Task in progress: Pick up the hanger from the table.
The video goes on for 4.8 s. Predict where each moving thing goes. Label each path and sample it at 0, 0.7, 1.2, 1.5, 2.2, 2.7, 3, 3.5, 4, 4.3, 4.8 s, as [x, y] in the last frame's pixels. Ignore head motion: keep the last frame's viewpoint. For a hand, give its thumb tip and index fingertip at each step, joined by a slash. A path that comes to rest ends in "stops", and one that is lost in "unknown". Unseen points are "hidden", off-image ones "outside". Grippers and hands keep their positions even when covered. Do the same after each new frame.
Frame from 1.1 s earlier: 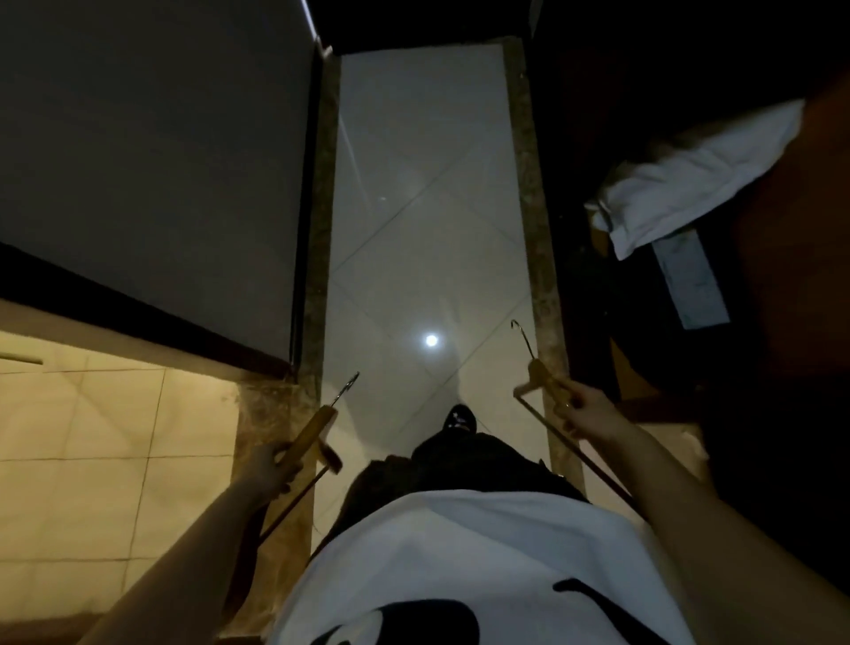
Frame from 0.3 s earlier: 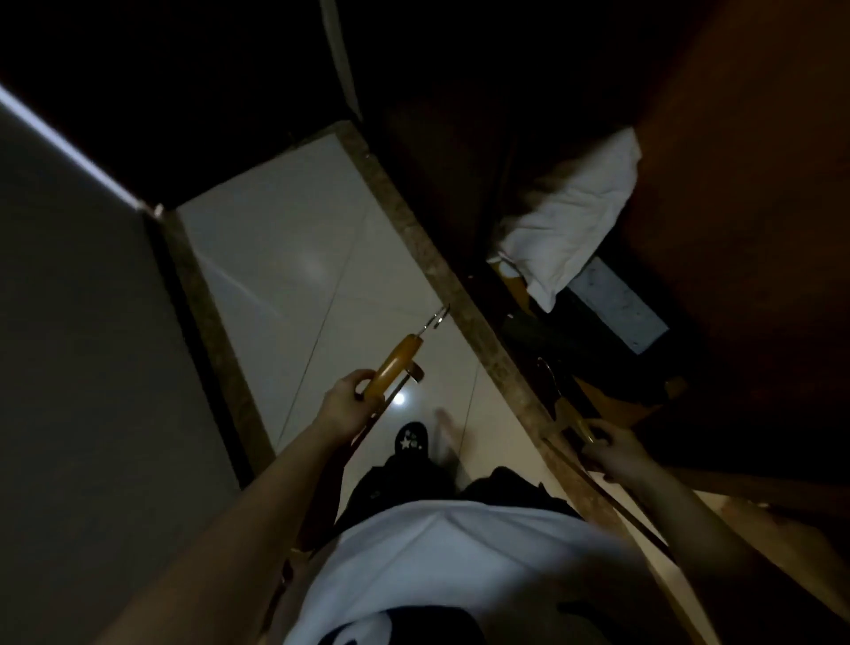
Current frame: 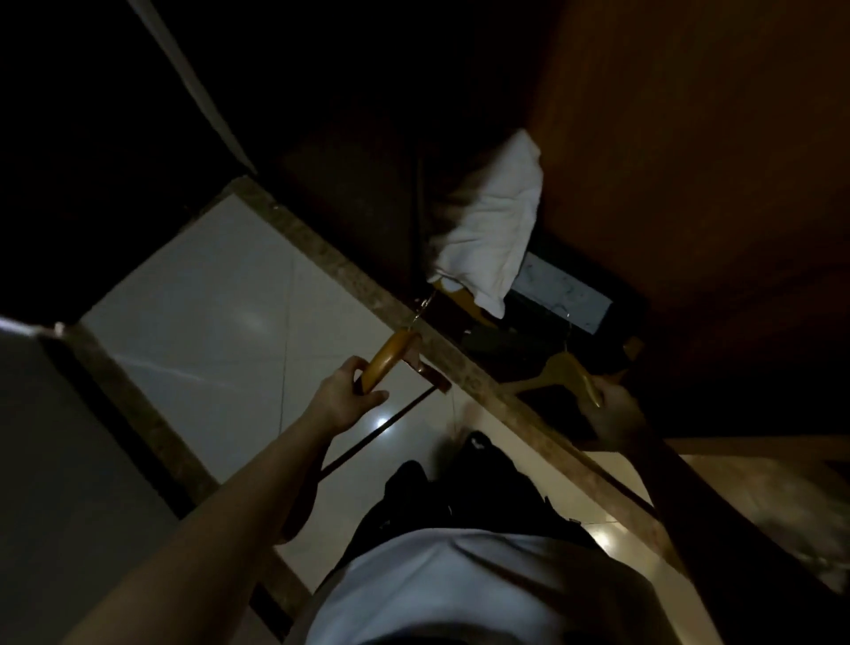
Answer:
orange-brown wooden hanger: [379, 378] [646, 21] outside hidden hidden hidden hidden hidden hidden hidden hidden
pale wooden hanger: [564, 379] [797, 13] hidden hidden hidden hidden hidden hidden hidden hidden hidden
left hand: [387, 388]/[371, 369] [557, 58]/[569, 54] outside unknown
right hand: [583, 400]/[580, 392] [833, 38]/[836, 39] unknown

